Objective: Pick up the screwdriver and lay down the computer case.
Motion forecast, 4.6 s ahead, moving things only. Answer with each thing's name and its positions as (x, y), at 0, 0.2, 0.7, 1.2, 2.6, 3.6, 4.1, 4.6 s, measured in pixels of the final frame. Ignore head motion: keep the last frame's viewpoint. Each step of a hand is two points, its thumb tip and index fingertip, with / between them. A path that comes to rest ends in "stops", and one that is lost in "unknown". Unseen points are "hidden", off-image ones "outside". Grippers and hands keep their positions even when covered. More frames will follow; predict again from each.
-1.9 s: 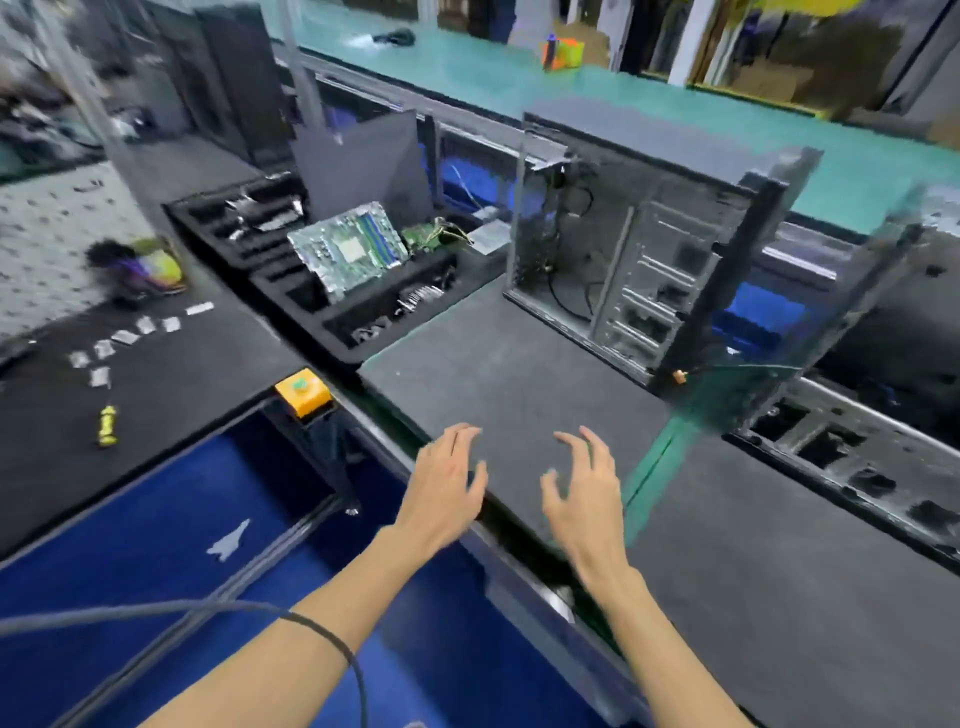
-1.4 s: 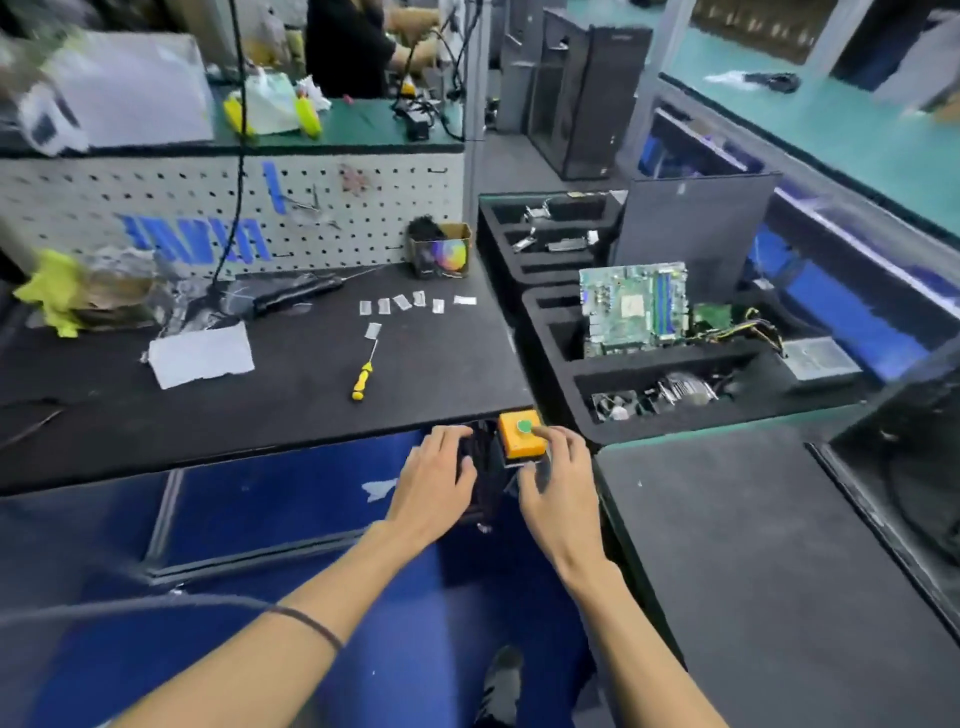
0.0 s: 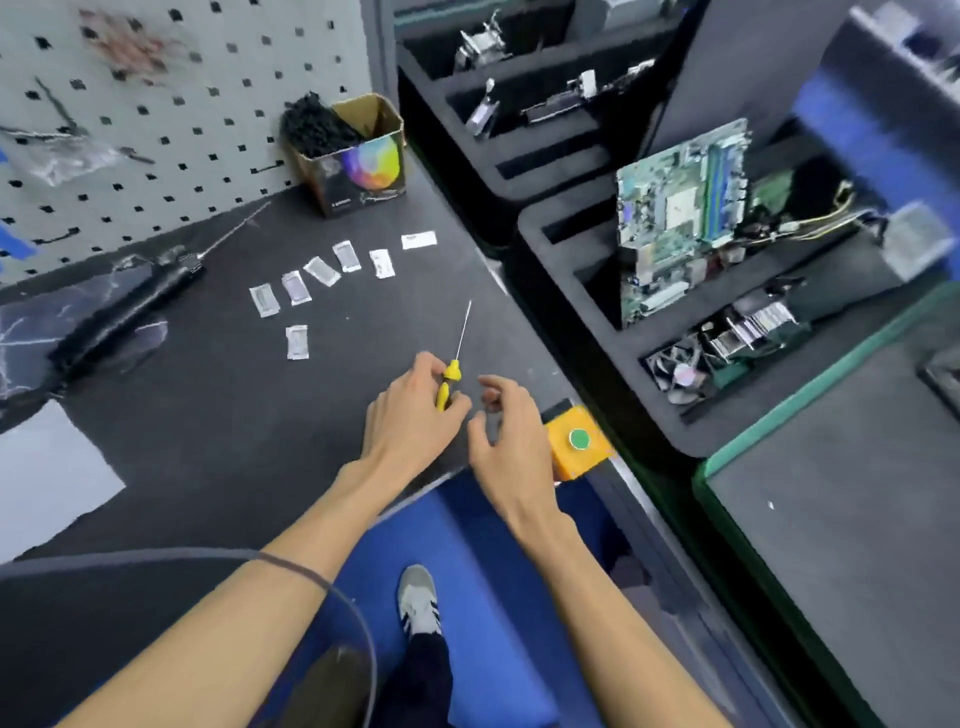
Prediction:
yellow and black screwdriver: (453, 371) (636, 408) outside outside outside stops
left hand: (456, 395)/(443, 383) (645, 439)/(634, 423) outside outside outside outside unknown
right hand: (478, 414)/(479, 381) (661, 466)/(668, 428) outside outside outside outside outside outside

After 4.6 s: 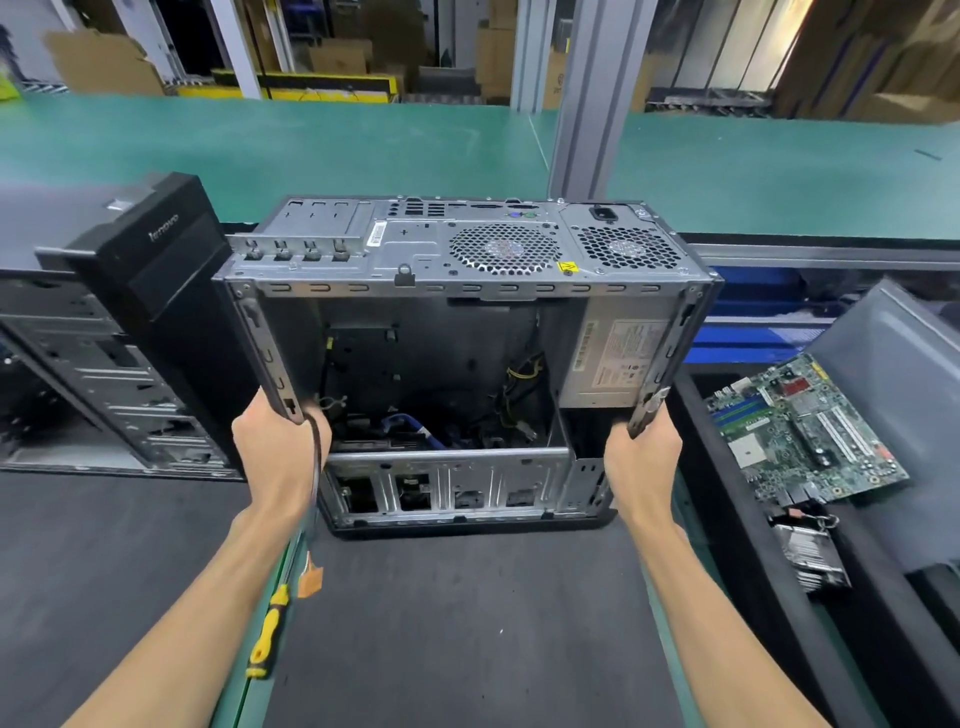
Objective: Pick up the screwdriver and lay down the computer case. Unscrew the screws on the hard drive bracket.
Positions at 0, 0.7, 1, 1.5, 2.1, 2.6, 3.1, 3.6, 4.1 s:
yellow and black screwdriver: (279, 600) (279, 600) (279, 600) (279, 600) (279, 600) (279, 600) (267, 616) (201, 552) (311, 496)
open gray computer case with power supply: (468, 372) (482, 463) (483, 492) (477, 496) (486, 514) stops
left hand: (295, 413)/(288, 428) (311, 395)/(307, 402) (320, 429)/(323, 419) (330, 438)/(332, 434) (290, 454)/(278, 440) (212, 586)/(207, 576) (264, 644)/(264, 635) (215, 581)/(192, 576) (243, 481)/(287, 512)
right hand: (624, 425)/(616, 404) (647, 424)/(649, 428) (635, 441)/(642, 448) (623, 454)/(623, 456) (451, 396)/(455, 362) (224, 541)/(200, 543) (186, 662)/(166, 664) (165, 653)/(149, 639) (302, 526)/(291, 478)

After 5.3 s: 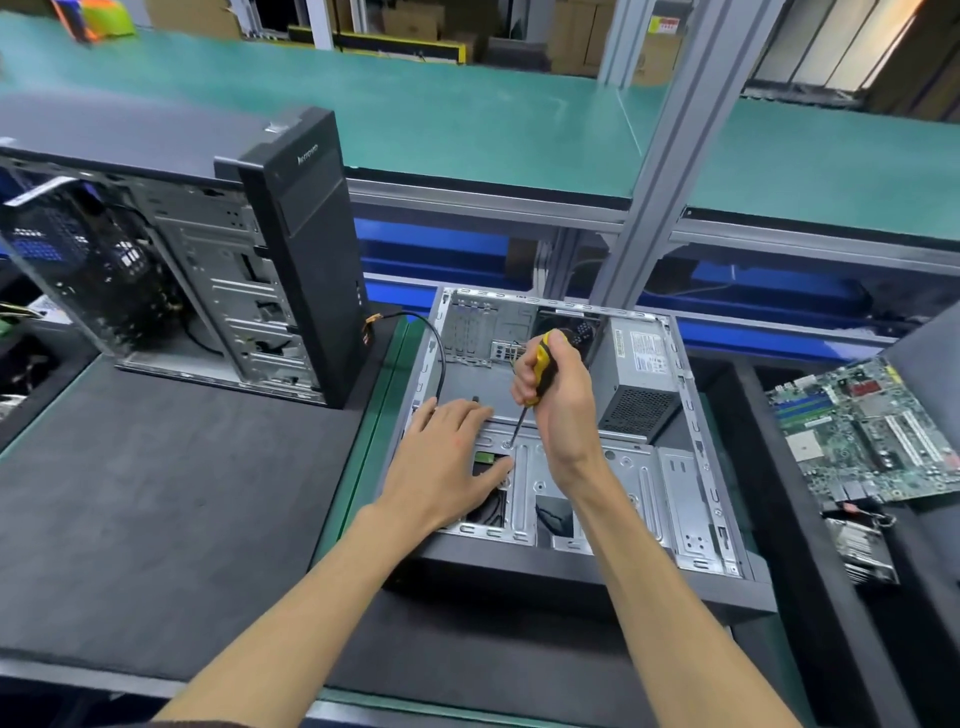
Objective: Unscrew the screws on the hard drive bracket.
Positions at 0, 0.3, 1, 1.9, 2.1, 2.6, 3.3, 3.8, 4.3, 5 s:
yellow and black screwdriver: (537, 381) (535, 379) (529, 379) (520, 375) (515, 373) (525, 376) stops
left hand: (511, 455)/(489, 404) (511, 454)/(489, 403) (510, 454)/(490, 403) (512, 454)/(490, 403) (512, 454)/(490, 403) (512, 453)/(489, 405) (512, 453)/(489, 403) (511, 455)/(489, 405) (501, 446)/(503, 431) (506, 443)/(507, 435)
right hand: (546, 332)/(526, 366) (548, 334)/(529, 366) (529, 337)/(527, 388) (540, 309)/(501, 345) (528, 317)/(515, 339) (539, 317)/(513, 342) (548, 312)/(505, 343) (528, 323)/(524, 340) (529, 322)/(504, 339) (530, 322)/(509, 335)

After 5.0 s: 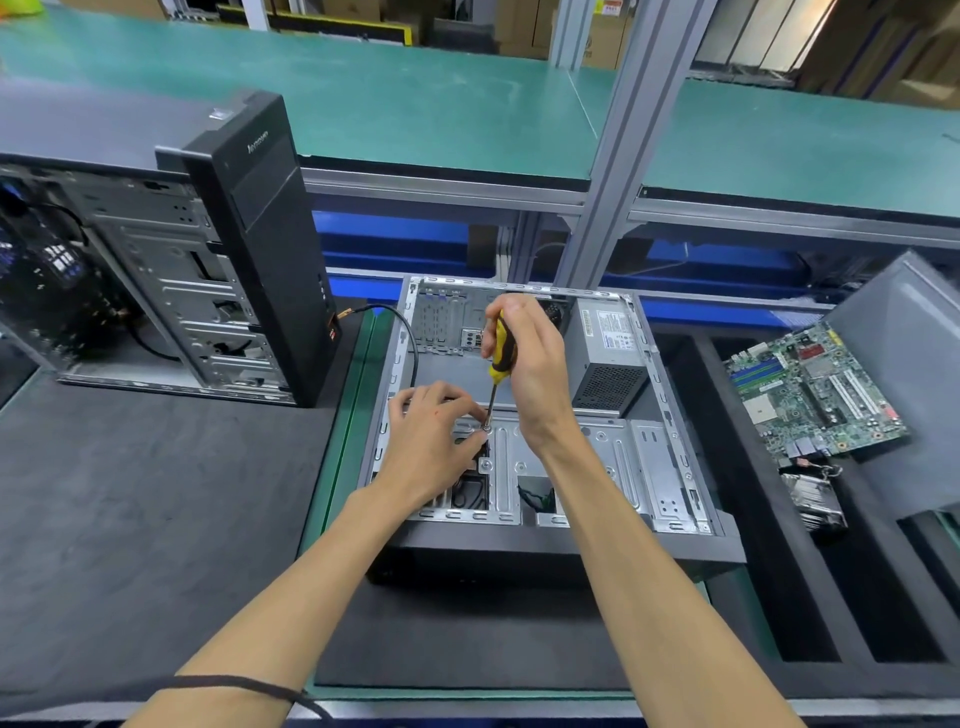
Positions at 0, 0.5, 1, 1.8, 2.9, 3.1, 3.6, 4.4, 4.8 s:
right hand: (502, 306)/(483, 320) (520, 295)/(483, 321) (512, 308)/(506, 318) (515, 306)/(502, 314) (503, 312)/(499, 321) (518, 309)/(486, 316) (526, 308)/(501, 315) (523, 302)/(495, 317) (503, 309)/(499, 318)

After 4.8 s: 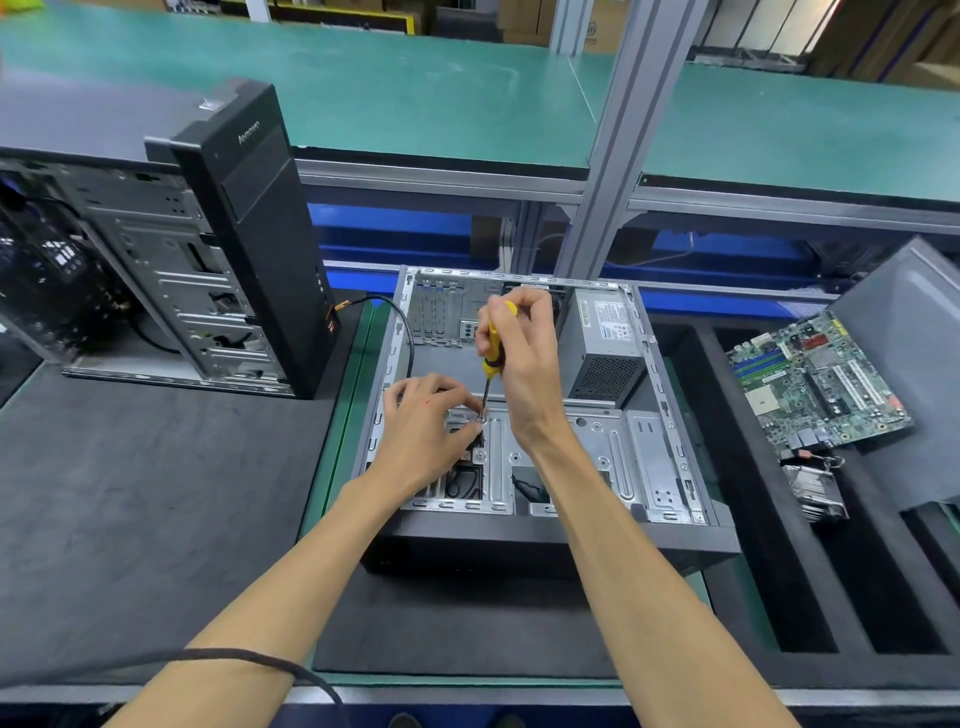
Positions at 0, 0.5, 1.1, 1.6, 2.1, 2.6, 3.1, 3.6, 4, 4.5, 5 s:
yellow and black screwdriver: (494, 354) (500, 349) (500, 350) (509, 351) (580, 351) (636, 380) (597, 364) (439, 356) (415, 356) (392, 347) (382, 343)
left hand: (482, 419)/(482, 411) (482, 419)/(482, 411) (479, 419)/(479, 412) (483, 415)/(482, 415) (494, 401)/(492, 398) (538, 442)/(544, 441) (502, 412)/(525, 413) (357, 409)/(363, 390) (363, 406)/(369, 437) (365, 404)/(382, 424) (365, 406)/(377, 430)
right hand: (494, 298)/(490, 307) (513, 290)/(478, 306) (517, 295)/(481, 305) (537, 294)/(499, 307) (610, 302)/(587, 314) (673, 331)/(648, 341) (642, 308)/(615, 333) (460, 305)/(437, 327) (430, 305)/(413, 326) (390, 295)/(376, 313) (380, 285)/(360, 305)

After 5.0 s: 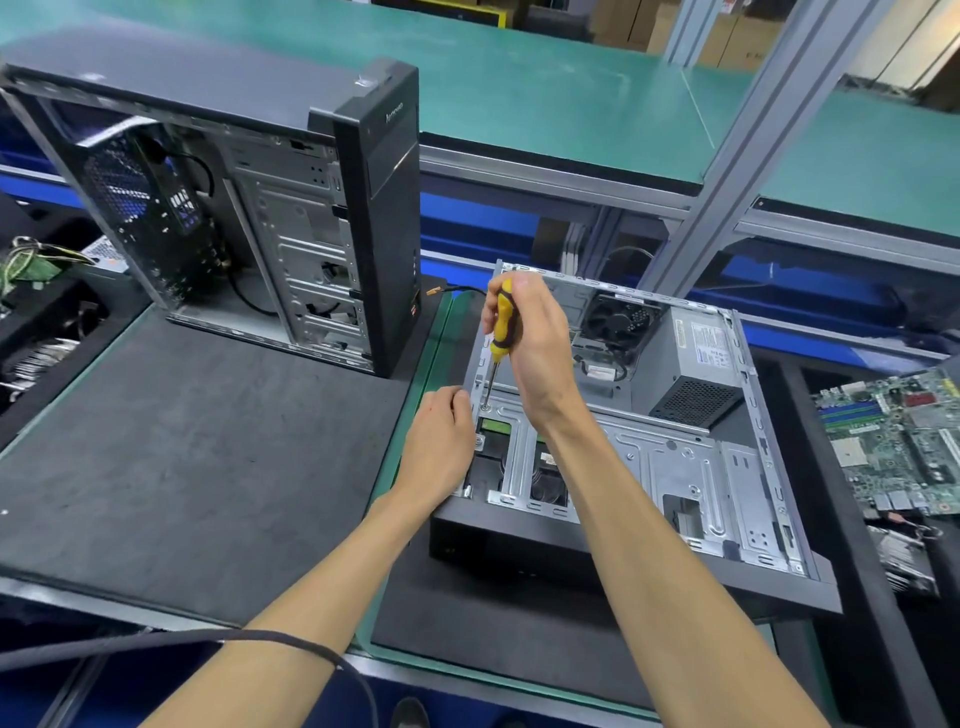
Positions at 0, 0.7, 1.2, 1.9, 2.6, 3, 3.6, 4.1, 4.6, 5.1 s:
left hand: (457, 393)/(465, 419) (456, 393)/(468, 419) (457, 393)/(468, 420) (457, 391)/(471, 412) (458, 392)/(470, 417) (460, 394)/(464, 374) (497, 375)/(495, 371) (497, 381)/(492, 390) (498, 386)/(492, 388) (500, 390)/(492, 391)
right hand: (509, 277)/(486, 295) (504, 284)/(492, 299) (517, 277)/(481, 291) (524, 272)/(479, 293) (522, 274)/(486, 299) (524, 270)/(477, 285) (503, 281)/(499, 292) (501, 266)/(472, 318) (515, 274)/(477, 288) (524, 273)/(479, 299)

